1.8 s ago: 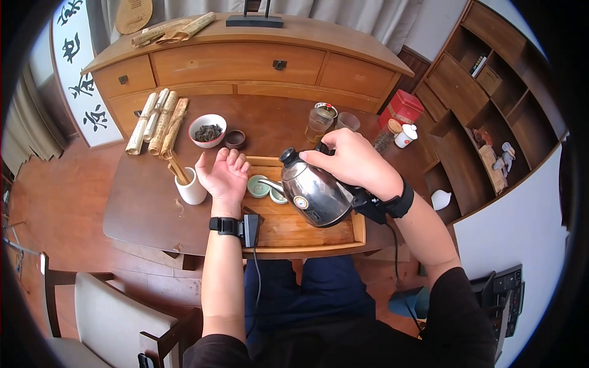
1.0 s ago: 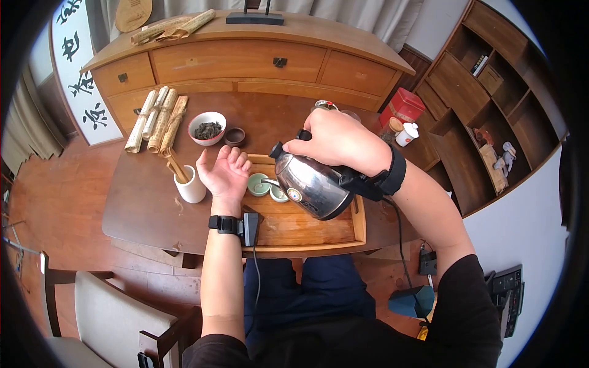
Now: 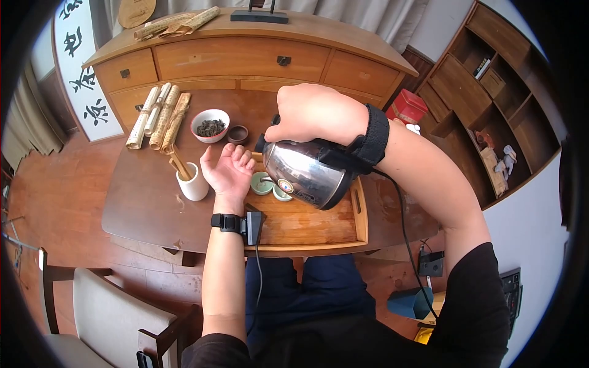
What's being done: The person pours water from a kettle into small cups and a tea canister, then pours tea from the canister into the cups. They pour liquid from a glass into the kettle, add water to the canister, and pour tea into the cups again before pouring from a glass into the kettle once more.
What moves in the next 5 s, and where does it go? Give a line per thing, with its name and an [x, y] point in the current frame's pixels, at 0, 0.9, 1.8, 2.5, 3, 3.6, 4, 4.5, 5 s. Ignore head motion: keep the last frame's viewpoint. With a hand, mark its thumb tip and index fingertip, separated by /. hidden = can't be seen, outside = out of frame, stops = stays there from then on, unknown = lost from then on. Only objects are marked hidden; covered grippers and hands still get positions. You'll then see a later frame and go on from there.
steel gooseneck kettle: [307, 172] [309, 167] [302, 167] [315, 168] [387, 184] [399, 203] [394, 194] stops
steel kettle lid with black knob: [263, 145] [263, 144] [257, 144] [279, 136] [384, 143] [418, 188] [411, 179] [417, 177] [438, 193]
left hand: [207, 147]/[229, 151] [208, 147]/[231, 150] [208, 146]/[232, 150] [209, 146]/[232, 151] [210, 146]/[232, 153] [219, 145]/[240, 152] [222, 145]/[244, 151] [223, 144]/[244, 151] [229, 144]/[249, 153]
right hand: [280, 133]/[298, 129] [274, 135]/[288, 122] [269, 133]/[284, 121] [294, 129]/[317, 123] [406, 146]/[407, 152] [425, 200]/[421, 199] [417, 192]/[416, 190] [407, 184]/[420, 170] [441, 199]/[443, 192]

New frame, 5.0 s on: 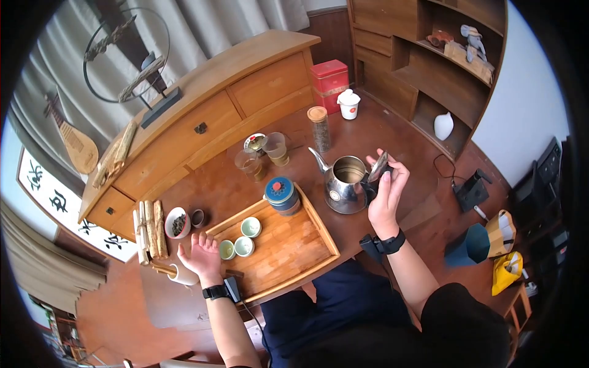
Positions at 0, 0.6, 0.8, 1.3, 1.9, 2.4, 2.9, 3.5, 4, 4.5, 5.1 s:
clear plastic cup: [250, 165] [250, 165] [250, 165] [246, 162] [292, 141] [328, 151] [336, 153] [336, 153] [342, 153] [333, 151] [244, 165]
left hand: [178, 244]/[195, 241] [246, 172]/[228, 165] [255, 168]/[228, 161] [255, 164]/[237, 158] [304, 150]/[285, 130] [331, 169]/[325, 141] [330, 172]/[331, 141] [328, 172]/[336, 139] [332, 159]/[350, 140] [327, 169]/[329, 136] [254, 167]/[235, 159]

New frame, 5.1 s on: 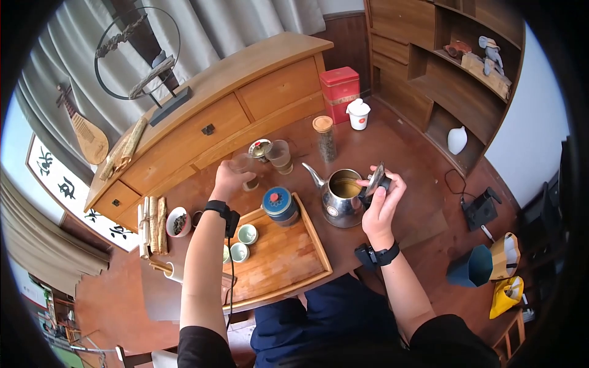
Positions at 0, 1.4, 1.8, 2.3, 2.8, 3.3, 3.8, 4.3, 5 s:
steel gooseneck kettle: [343, 201] [343, 201] [343, 201] [343, 201] [343, 201] [343, 202] [332, 208] [277, 248] [265, 254]
steel kettle lid with black knob: [376, 180] [356, 171] [343, 181] [343, 181] [345, 180] [349, 178] [346, 173] [273, 223] [257, 227]
left hand: [255, 175]/[237, 164] [171, 236]/[178, 245] [170, 238]/[179, 245] [170, 240]/[182, 241] stops
right hand: [379, 188]/[384, 173] [359, 172]/[363, 158] [339, 177]/[341, 168] [335, 187]/[340, 171] [338, 187]/[342, 172] [360, 184]/[364, 183] [364, 173]/[363, 171] [286, 220]/[284, 213] [269, 226]/[271, 220]

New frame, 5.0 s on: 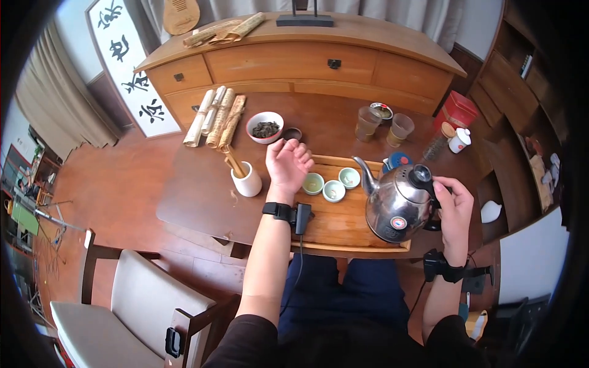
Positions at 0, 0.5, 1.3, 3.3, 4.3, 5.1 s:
steel gooseneck kettle: [399, 206] [386, 205] [368, 197] [363, 190] [366, 187] [388, 199]
steel kettle lid with black knob: [417, 178] [391, 174] [353, 165] [339, 156] [341, 153] [371, 163]
right hand: [437, 183]/[433, 179] [412, 178]/[411, 177] [367, 161]/[386, 170] [351, 152]/[379, 159] [354, 148]/[382, 157] [387, 160]/[404, 168]

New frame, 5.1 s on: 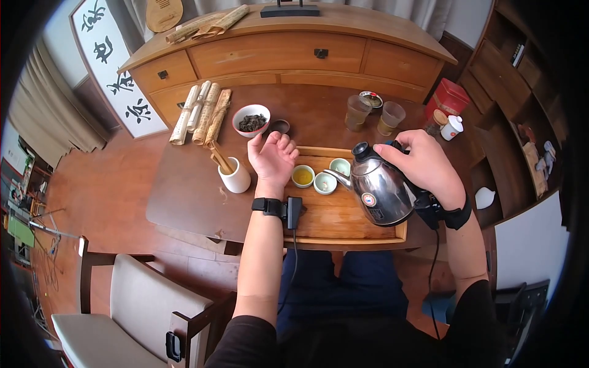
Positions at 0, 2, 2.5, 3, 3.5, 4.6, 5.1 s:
steel gooseneck kettle: [383, 190] [389, 192] [400, 188] [403, 182] stops
steel kettle lid with black knob: [364, 153] [365, 156] [386, 149] [385, 142] [378, 141] stops
right hand: [380, 149]/[398, 157] [380, 151]/[403, 154] [402, 142]/[420, 156] [402, 136]/[421, 150] [389, 134]/[414, 145] stops

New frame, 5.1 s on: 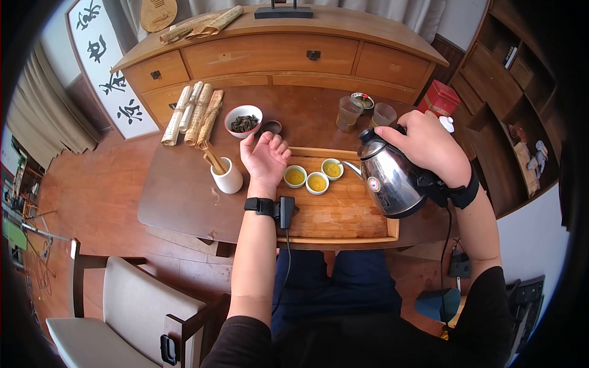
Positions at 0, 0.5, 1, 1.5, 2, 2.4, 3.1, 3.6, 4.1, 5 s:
steel gooseneck kettle: [394, 179] [406, 187] [445, 191] [436, 185] [431, 181] [429, 184] [428, 184] [429, 184] [435, 186] [436, 187]
steel kettle lid with black knob: [369, 139] [410, 148] [466, 172] [454, 172] [448, 167] stops
right hand: [383, 130]/[406, 140] [431, 152]/[432, 167] [479, 186]/[469, 192] [463, 186]/[454, 189] [458, 181]/[450, 183] [452, 182]/[448, 184] [450, 183]/[446, 185] [452, 183]/[447, 185] [455, 184]/[452, 185] [455, 184]/[453, 185]

